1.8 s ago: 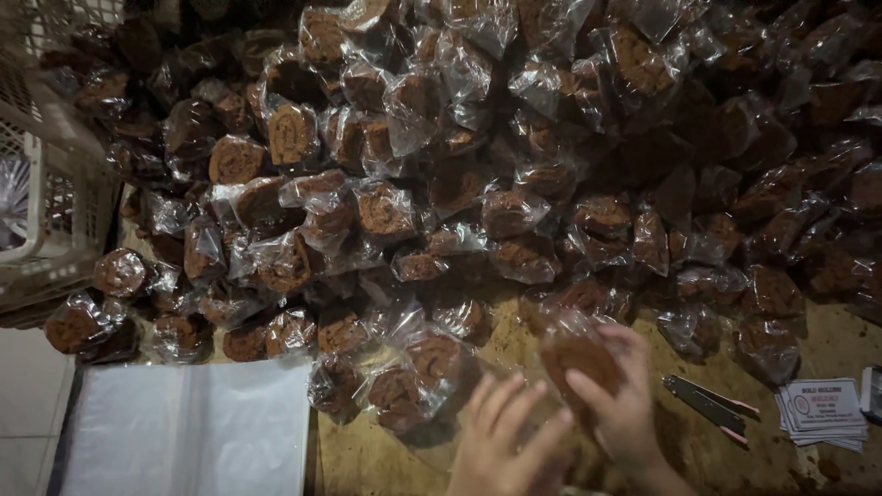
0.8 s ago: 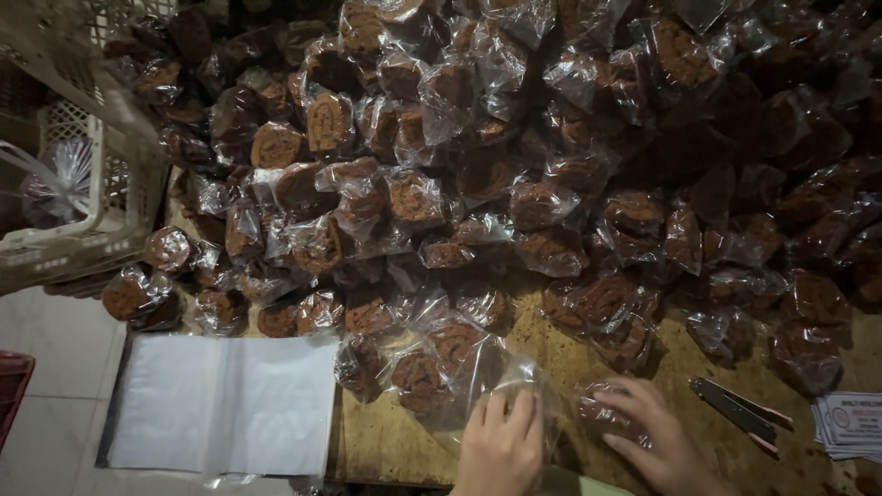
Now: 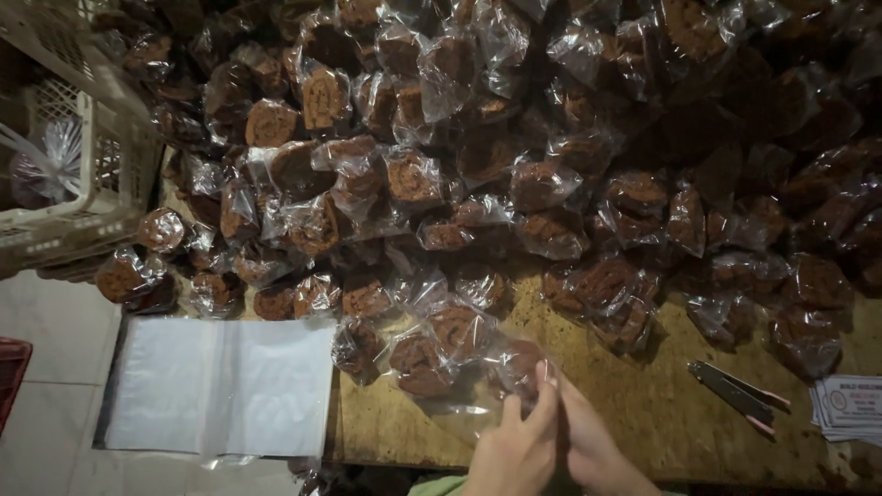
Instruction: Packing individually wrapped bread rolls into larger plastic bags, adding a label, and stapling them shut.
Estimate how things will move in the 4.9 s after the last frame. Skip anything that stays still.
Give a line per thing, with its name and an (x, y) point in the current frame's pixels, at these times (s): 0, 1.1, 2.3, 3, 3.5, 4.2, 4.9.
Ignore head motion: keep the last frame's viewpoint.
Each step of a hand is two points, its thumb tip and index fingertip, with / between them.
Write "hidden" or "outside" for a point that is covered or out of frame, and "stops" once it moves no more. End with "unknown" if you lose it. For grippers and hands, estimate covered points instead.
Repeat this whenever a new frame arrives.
large clear plastic bag of rolls: (462, 369) (506, 376) (483, 369) (480, 381) (481, 373) stops
wrapped brown bread roll: (521, 366) (509, 383) (485, 358) (469, 387) (471, 388) (473, 367) (490, 367)
left hand: (539, 430)/(550, 395) (509, 356)/(500, 307) (492, 368)/(463, 298) (449, 345)/(451, 315) (458, 340)/(450, 296) (455, 343)/(448, 298) (487, 365)/(479, 315)
right hand: (532, 375)/(519, 363) (519, 423)/(520, 404) (502, 380)/(498, 365) (474, 395)/(460, 355) (451, 358)/(446, 313) (472, 390)/(471, 338) (482, 400)/(487, 324)

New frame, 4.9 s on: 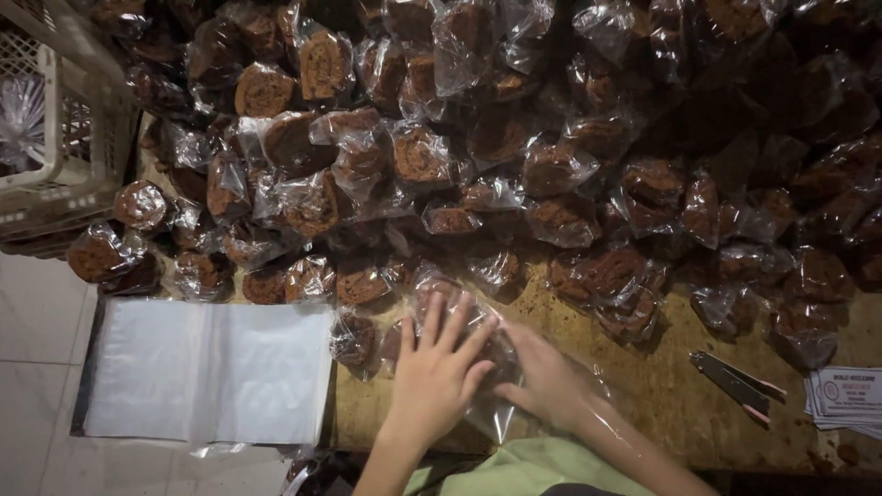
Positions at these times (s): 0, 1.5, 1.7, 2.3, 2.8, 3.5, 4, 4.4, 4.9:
large clear plastic bag of rolls: (485, 361) (470, 351) (478, 351) (467, 360) (454, 357) (470, 362) (467, 369) (477, 364) (464, 365)
wrapped brown bread roll: (493, 358) hidden hidden hidden (459, 353) stops
wrapped brown bread roll: (496, 270) hidden (558, 246) (535, 286) (524, 302) (645, 370) (726, 478) (626, 462) (582, 424)
left hand: (491, 356)/(485, 305) (487, 350)/(472, 333) (486, 341)/(471, 336) (502, 343)/(476, 290) (587, 438)/(584, 367) (598, 433)/(599, 421) (613, 460)/(576, 441) (563, 472)/(605, 404) (585, 469)/(603, 439)
right hand: (484, 391)/(490, 314) (484, 298)/(478, 271) (547, 279)/(548, 248) (515, 314)/(533, 281) (521, 334)/(511, 291) (636, 411)/(626, 368) (758, 455)/(688, 422) (620, 421)/(604, 431) (594, 419)/(577, 397)

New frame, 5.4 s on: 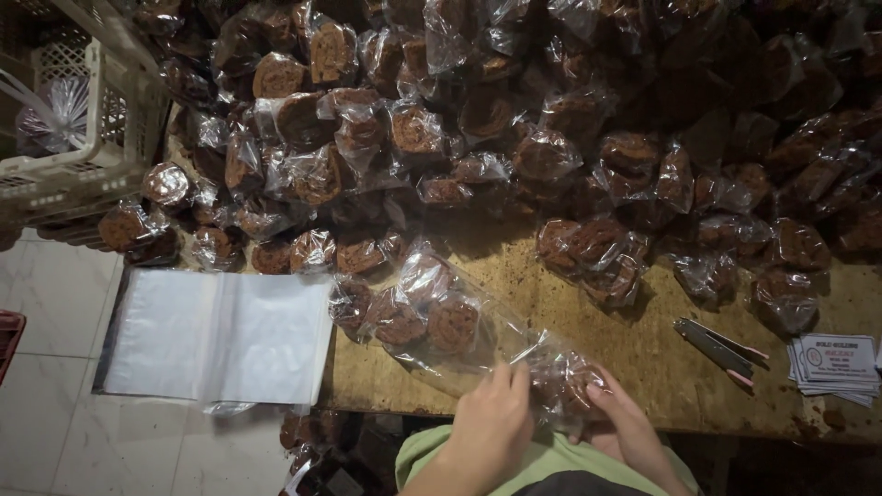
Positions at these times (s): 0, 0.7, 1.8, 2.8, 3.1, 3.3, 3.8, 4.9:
large clear plastic bag of rolls: (469, 331) (473, 334) (482, 321) (487, 312) (472, 320) (470, 314) (484, 316) (484, 316)
wrapped brown bread roll: (572, 383) (528, 343) (500, 294) (494, 288) stops
wrapped brown bread roll: (627, 183) (627, 183) (627, 183) (622, 148) (627, 197) (556, 260) (589, 249) (695, 304)
left hand: (511, 408)/(518, 373) (592, 426)/(620, 401) (556, 375)/(527, 299) (588, 384)/(539, 295) (542, 367)/(534, 312) (540, 362)/(537, 312) (488, 244)/(473, 203) (615, 394)/(624, 343)
right hand: (583, 391)/(580, 364) (561, 352)/(559, 331) (523, 338)/(531, 339) (619, 164)/(624, 121) (653, 194)/(667, 166) (562, 268)/(567, 229) (594, 266)/(599, 230) (674, 324)/(723, 288)

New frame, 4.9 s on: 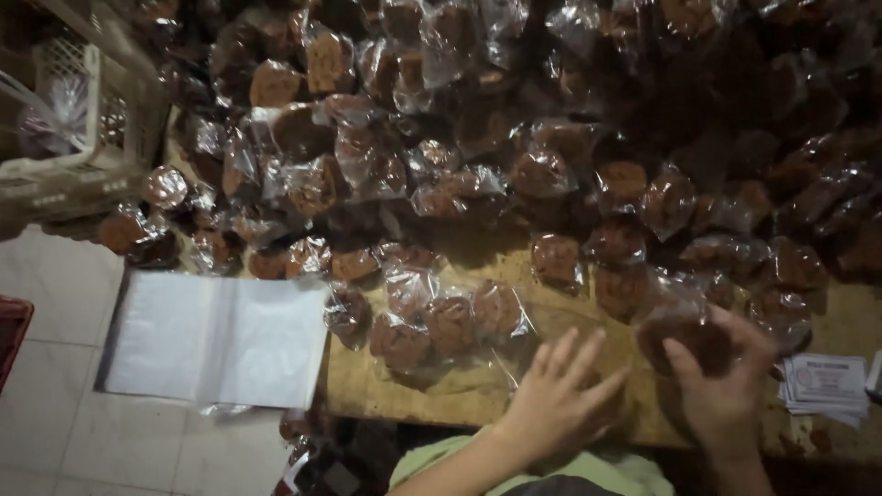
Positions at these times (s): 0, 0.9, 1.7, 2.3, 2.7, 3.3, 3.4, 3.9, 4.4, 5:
large clear plastic bag of rolls: (482, 331) (480, 337) (473, 338) (476, 338) (468, 341) (467, 335) (469, 333) (453, 334) (454, 341) (455, 345)
wrapped brown bread roll: (685, 335) (634, 392) (544, 366) (498, 372) (454, 356) stops
left hand: (604, 416)/(615, 367) (561, 382)/(575, 359) (586, 403)/(596, 377) (565, 409)/(567, 415) (548, 407)/(529, 403) (555, 422)/(496, 333) (553, 421)/(495, 333) (547, 416)/(497, 332) (507, 364)/(478, 308) (518, 382)/(478, 309)
right hand: (665, 350)/(715, 318) (641, 376)/(600, 373) (568, 374)/(568, 347) (539, 387)/(544, 390) (549, 377)/(546, 372) (507, 373)/(515, 362) (510, 359)/(516, 353) (515, 325)/(487, 293) (502, 383)/(497, 367) (796, 383)/(800, 367)

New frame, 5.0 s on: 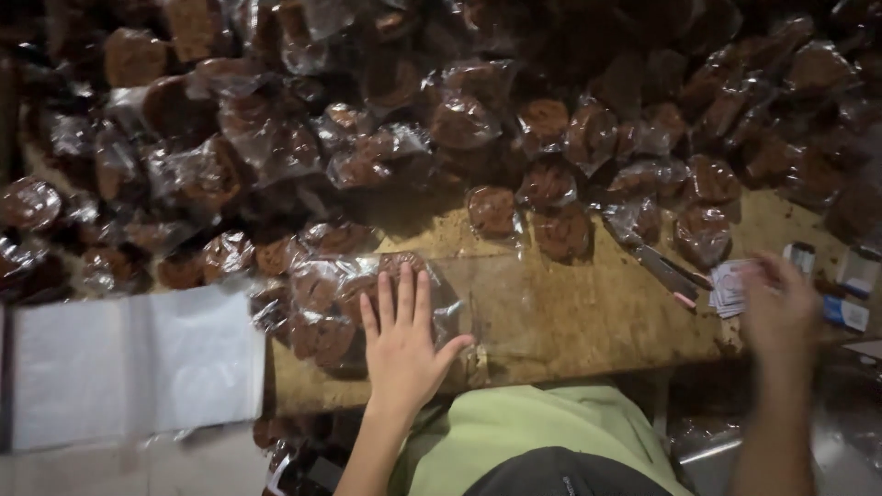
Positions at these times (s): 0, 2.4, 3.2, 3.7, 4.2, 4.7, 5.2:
large clear plastic bag of rolls: (407, 314) (391, 302) (391, 302) (396, 301) (460, 326) (442, 315) (411, 323)
white printed label: (737, 280) (733, 262) (377, 298) (387, 279) hidden hidden hidden
left hand: (473, 338)/(421, 273) (257, 350)/(255, 327) (309, 337)/(301, 318) (402, 272)/(372, 237) (440, 349)/(422, 315) (386, 322)/(389, 327) (360, 261)/(364, 280)
right hand: (723, 283)/(725, 268) (746, 271)/(749, 265) (419, 303)/(443, 276) (453, 299)/(421, 285) (580, 328)/(563, 263) (461, 271)/(436, 262) (405, 355)/(412, 318)

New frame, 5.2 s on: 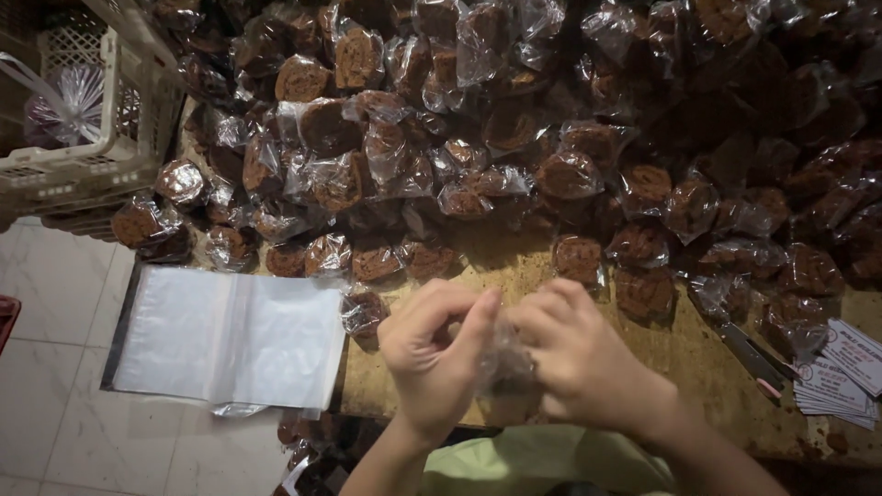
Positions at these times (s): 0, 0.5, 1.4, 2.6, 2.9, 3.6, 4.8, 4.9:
large clear plastic bag of rolls: (504, 361) (498, 336) (533, 345) (543, 339) (532, 337) (545, 334) (573, 343) (573, 338)
black and pink stapler: (754, 360) (754, 360) (754, 360) (754, 360) (754, 360) hidden (653, 400) (655, 392)
left hand: (491, 298)/(491, 315) (482, 324)/(495, 342) (548, 369)/(532, 349) (543, 349)/(536, 347) (511, 322)/(503, 306) (526, 348)/(514, 357) (597, 382)/(585, 400) (600, 390)/(581, 390)
right hand: (499, 391)/(506, 356) (512, 346)/(511, 343) (545, 367)/(531, 346) (566, 344)/(568, 334) (548, 361)/(542, 312) (718, 321)/(752, 325) (643, 412)/(594, 393) (640, 400)/(603, 395)

